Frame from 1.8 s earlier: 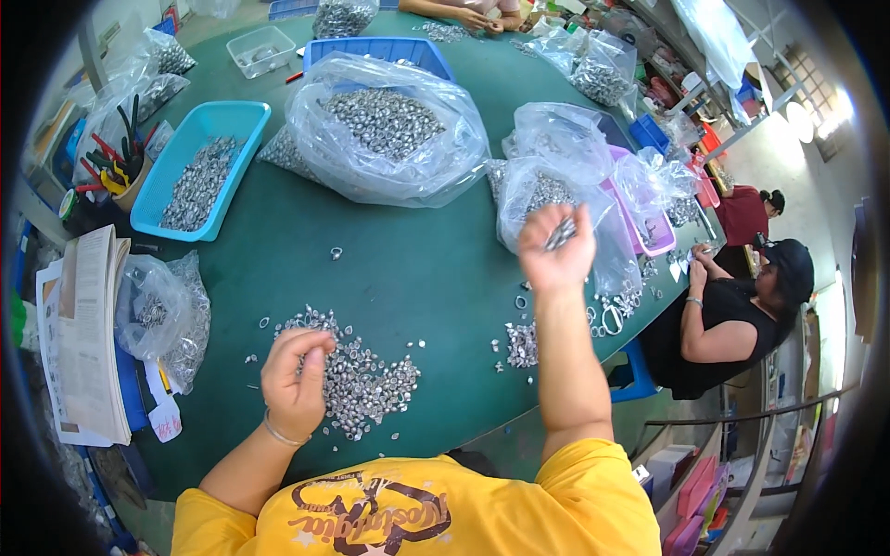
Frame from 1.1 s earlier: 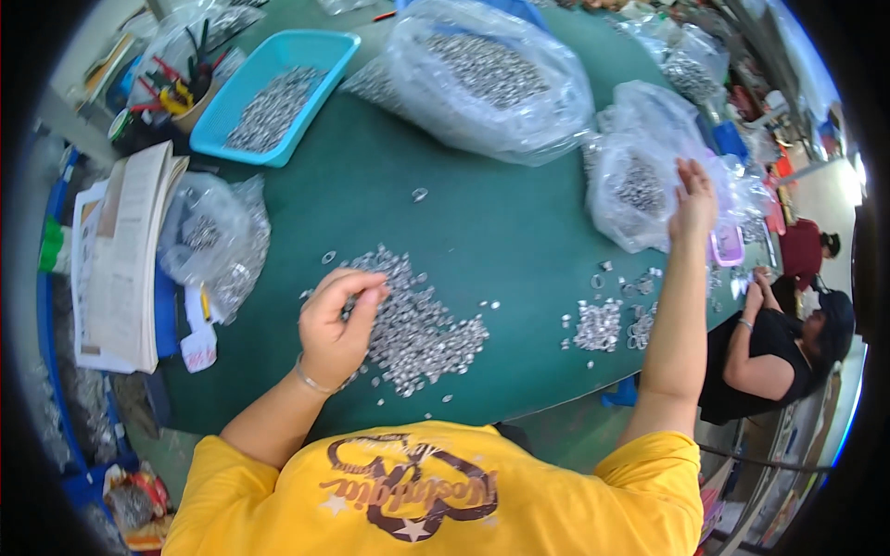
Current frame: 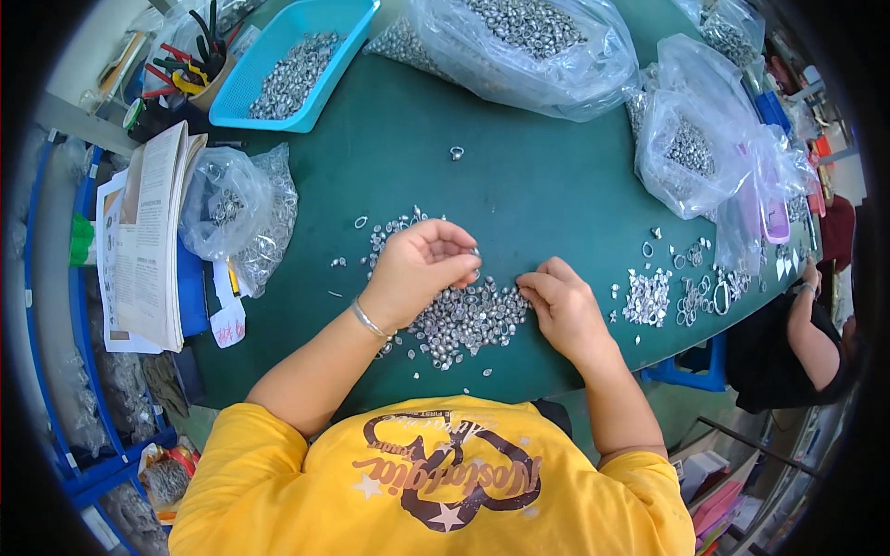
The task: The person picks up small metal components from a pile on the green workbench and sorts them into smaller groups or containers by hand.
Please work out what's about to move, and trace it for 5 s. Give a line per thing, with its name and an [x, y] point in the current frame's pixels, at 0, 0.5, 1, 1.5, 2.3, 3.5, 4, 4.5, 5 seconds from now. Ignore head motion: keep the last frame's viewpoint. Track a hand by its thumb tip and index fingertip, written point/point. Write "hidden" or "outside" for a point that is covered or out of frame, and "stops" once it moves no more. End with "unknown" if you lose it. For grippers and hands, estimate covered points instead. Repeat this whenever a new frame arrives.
left hand: [474, 262]/[472, 247] [461, 235]/[467, 230] [455, 235]/[458, 231] [449, 224]/[452, 222] [453, 255]/[451, 251] [472, 277]/[473, 273] [478, 267]/[466, 270] [471, 290]/[471, 284] [476, 289]/[479, 281]
right hand: [528, 290]/[526, 283] [535, 271]/[523, 266] [521, 265]/[511, 254] [524, 246]/[525, 231] [502, 242]/[498, 246] [501, 279]/[499, 271] [504, 279]/[503, 275] [510, 288]/[507, 279] [496, 297]/[491, 288]

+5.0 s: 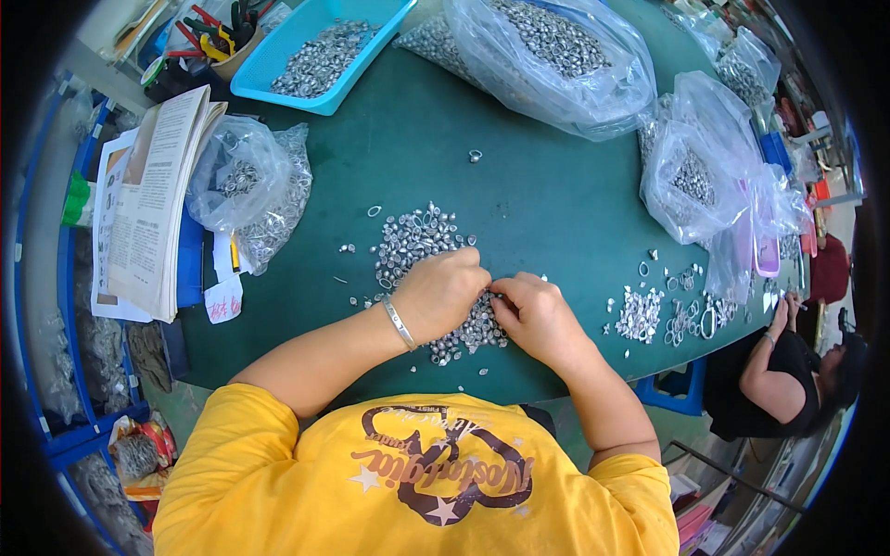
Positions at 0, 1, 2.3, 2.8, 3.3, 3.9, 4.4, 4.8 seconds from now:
handful of small silver metal pieces: hidden hidden [544, 303] hidden hidden hidden [558, 292] hidden
left hand: [478, 291]/[482, 283] [481, 255]/[485, 254] [480, 302]/[480, 296] [501, 286]/[506, 283] [494, 288]/[496, 280] [488, 291]/[487, 283] [494, 289]/[503, 285] [493, 294]/[500, 291]
right hand: [497, 300]/[493, 291] [510, 293]/[510, 288] [519, 302]/[515, 300] [539, 296]/[538, 290] [522, 298]/[525, 291] [543, 288]/[537, 289] [529, 288]/[529, 283] [533, 301]/[532, 294]

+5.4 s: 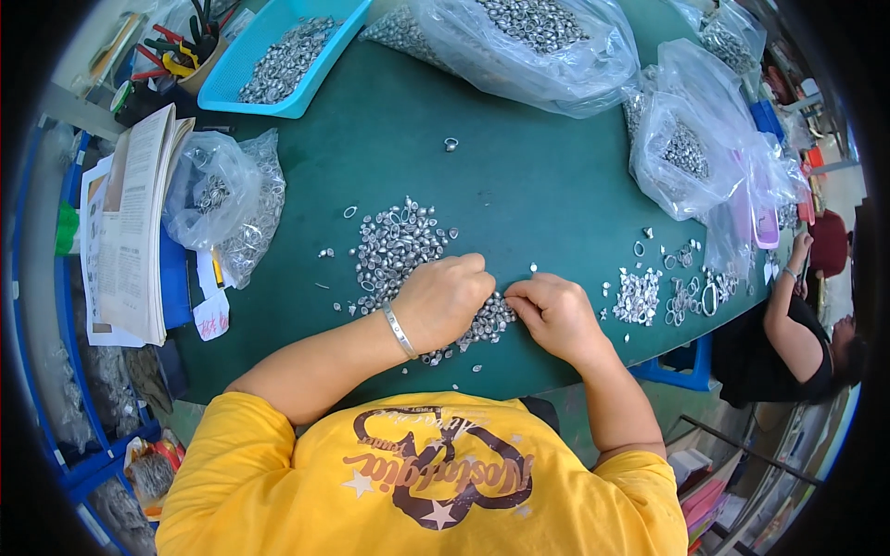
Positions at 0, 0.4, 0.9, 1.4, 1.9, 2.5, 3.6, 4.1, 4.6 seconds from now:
left hand: [484, 295]/[484, 289] [492, 295]/[494, 290] [489, 309]/[496, 308] [489, 260]/[490, 256] [499, 275]/[498, 275] [486, 293]/[487, 285] [484, 305]/[485, 302] [477, 288]/[478, 282] [476, 317]/[477, 313]
right hand: [515, 297]/[513, 293] [513, 305]/[512, 298] [527, 312]/[526, 308] [540, 307]/[539, 305] [558, 294]/[555, 295] [530, 317]/[529, 306] [532, 335]/[538, 321] [517, 325]/[516, 319] [505, 318]/[501, 309]

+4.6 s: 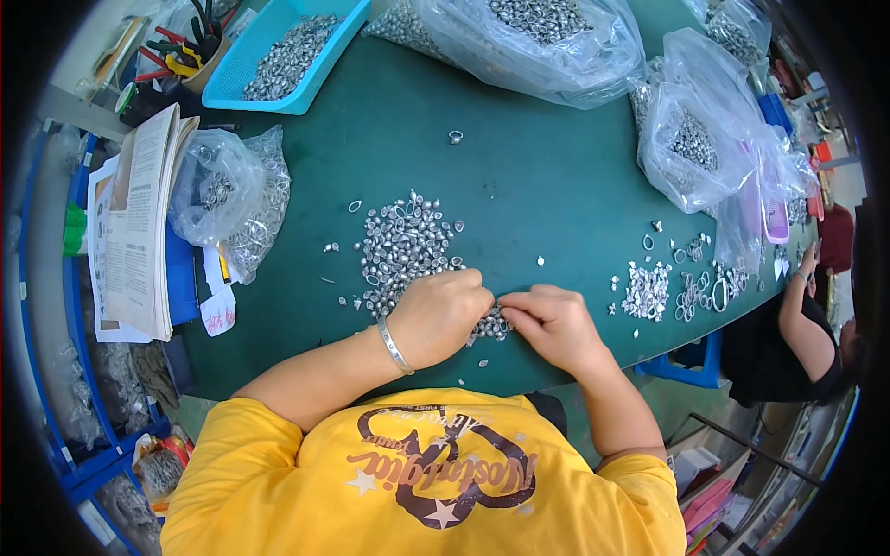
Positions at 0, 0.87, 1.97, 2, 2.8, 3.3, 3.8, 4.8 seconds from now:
handful of small silver metal pieces: hidden hidden [534, 286] [538, 278] [528, 294] hidden hidden [516, 261]
left hand: [482, 310]/[483, 306] [447, 276]/[448, 267] [436, 250]/[449, 254] [445, 256]/[456, 259] [456, 282]/[455, 280] [450, 279]/[454, 273] [445, 282]/[450, 278] [441, 270]/[444, 267]
right hand: [511, 311]/[507, 302] [487, 286]/[484, 277] [508, 282]/[505, 278] [512, 282]/[509, 280] [494, 292]/[489, 291] [481, 297]/[481, 291] [517, 270]/[514, 281] [489, 268]/[486, 273]

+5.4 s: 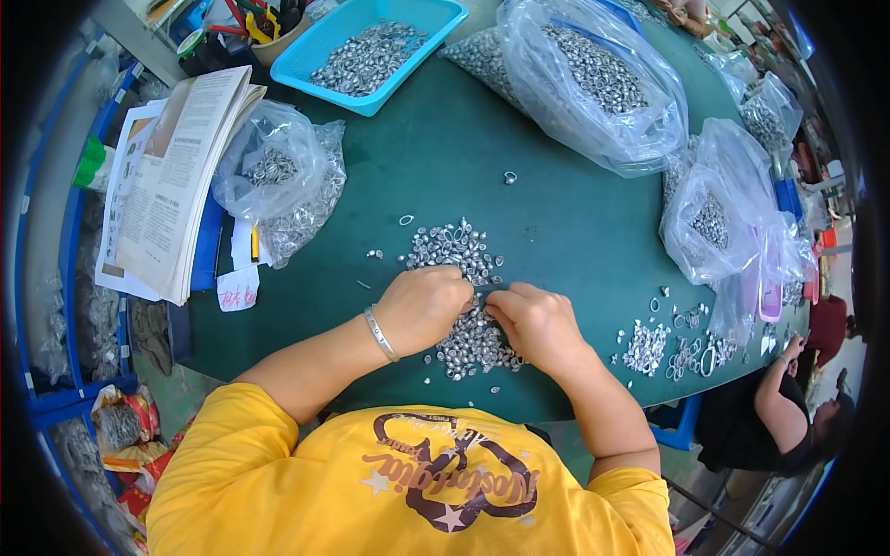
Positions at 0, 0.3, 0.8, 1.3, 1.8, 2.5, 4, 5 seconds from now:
pile of small silver metal pieces: [459, 261] [459, 261] [459, 261] [459, 261] [459, 261] [459, 261] [459, 261] [446, 289]
left hand: [464, 306]/[462, 303] [463, 304]/[461, 308] [476, 316]/[476, 313] [467, 290]/[467, 282] [476, 299]/[475, 295] [470, 312]/[466, 309] [510, 306]/[536, 272] [482, 404]/[515, 385]
right hand: [496, 310]/[495, 304] [502, 312]/[497, 305] [497, 312]/[493, 303] [487, 302]/[485, 293] [491, 311]/[489, 305] [526, 335]/[526, 329] [520, 260]/[504, 266] [746, 235]/[757, 213]

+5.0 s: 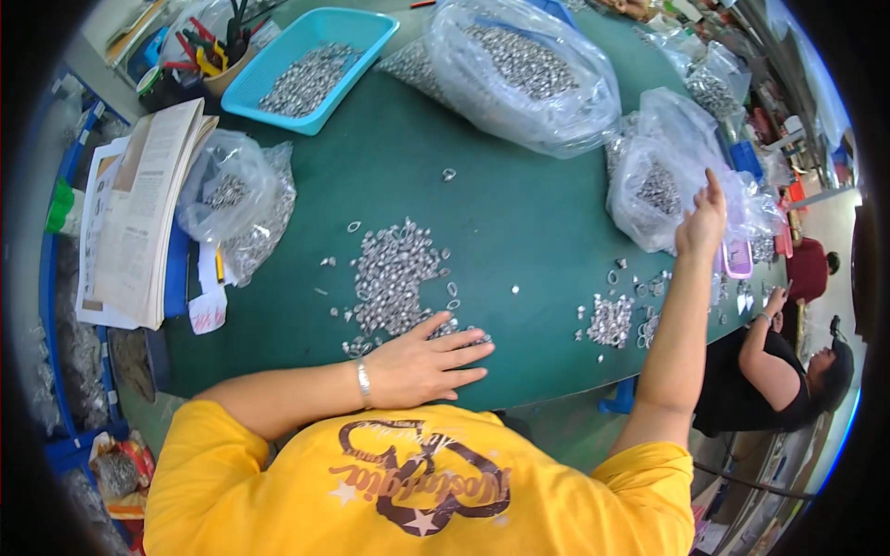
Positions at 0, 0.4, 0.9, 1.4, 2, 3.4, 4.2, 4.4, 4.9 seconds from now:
pile of small silver metal pieces: [399, 289] [397, 272] [377, 277] stops
oval silver ring: [353, 227] [353, 227] [353, 227] [353, 227] [353, 227] [353, 227] [355, 224] [351, 234] [339, 262]
oval silver ring: [453, 304] [453, 304] [450, 313] [447, 323] [433, 301] [420, 318] hidden hidden hidden
left hand: [452, 396]/[481, 373] [423, 350]/[445, 308] [422, 293]/[427, 287] [439, 326]/[440, 314] [420, 315]/[418, 290] [409, 321]/[404, 314] [349, 224]/[352, 216] [354, 239]/[358, 235] [337, 250]/[347, 246]
right hand: [697, 194]/[706, 171] [515, 313]/[511, 302] [464, 290]/[458, 285] [458, 319]/[454, 308] [446, 305]/[443, 296] [430, 320]/[424, 311] [424, 263]/[416, 254] [406, 247]/[403, 241] [446, 225]/[440, 217]

